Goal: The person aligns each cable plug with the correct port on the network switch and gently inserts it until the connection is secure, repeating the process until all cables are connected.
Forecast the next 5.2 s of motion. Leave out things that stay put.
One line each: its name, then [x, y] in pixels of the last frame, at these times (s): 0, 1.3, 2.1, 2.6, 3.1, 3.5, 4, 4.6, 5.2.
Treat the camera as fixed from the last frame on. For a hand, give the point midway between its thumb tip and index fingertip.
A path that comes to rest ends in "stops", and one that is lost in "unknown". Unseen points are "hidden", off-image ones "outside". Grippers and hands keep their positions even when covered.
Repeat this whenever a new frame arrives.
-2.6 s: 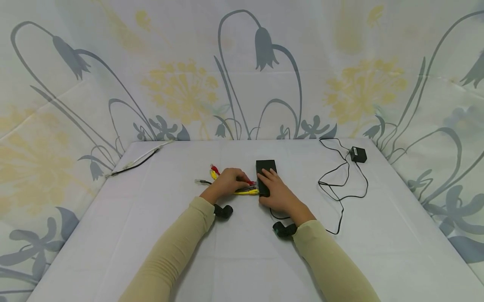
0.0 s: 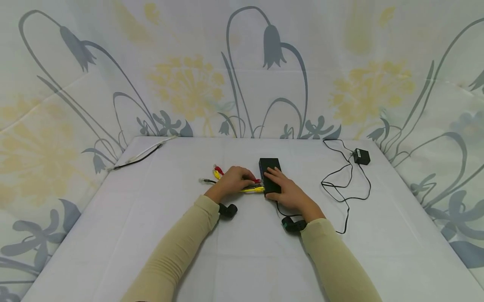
left hand: [257, 181] [256, 181] [256, 181] [256, 182] [250, 180] [238, 172] [217, 164] [194, 160] [177, 157]

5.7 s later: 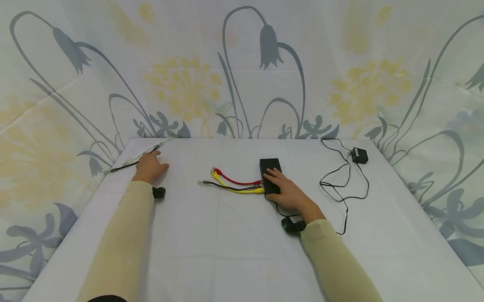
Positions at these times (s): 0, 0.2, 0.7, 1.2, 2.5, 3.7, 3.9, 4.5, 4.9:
black ethernet cable: [136, 163] [136, 163] [137, 163] [137, 164] [142, 168] [155, 166] [157, 165] [170, 165] [179, 163]
left hand: [166, 158] [165, 158] [165, 158] [164, 159] [170, 160] [179, 156] [182, 153] [194, 151] [203, 152]

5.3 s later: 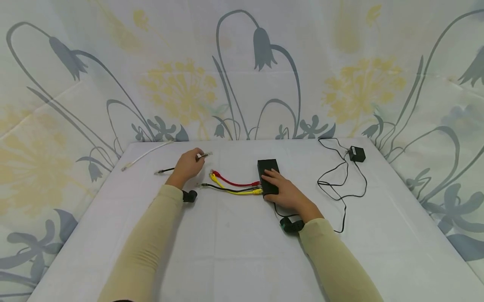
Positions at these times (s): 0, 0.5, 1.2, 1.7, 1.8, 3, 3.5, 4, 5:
black ethernet cable: [183, 164] [194, 164] [207, 164] [213, 165] [215, 166] [226, 171] [228, 174] stops
left hand: [207, 156] [218, 159] [229, 162] [235, 164] [236, 165] [247, 172] [249, 176] [250, 178] [250, 180]

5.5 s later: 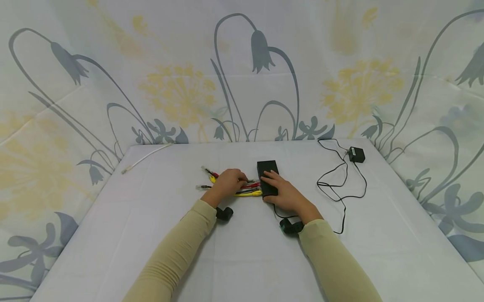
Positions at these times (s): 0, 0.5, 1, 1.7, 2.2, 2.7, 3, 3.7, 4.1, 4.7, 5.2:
left hand: [250, 182] [250, 182] [251, 182] [252, 181] [253, 181] [253, 181] [253, 181] [254, 181] [253, 181] [246, 182] [236, 181]

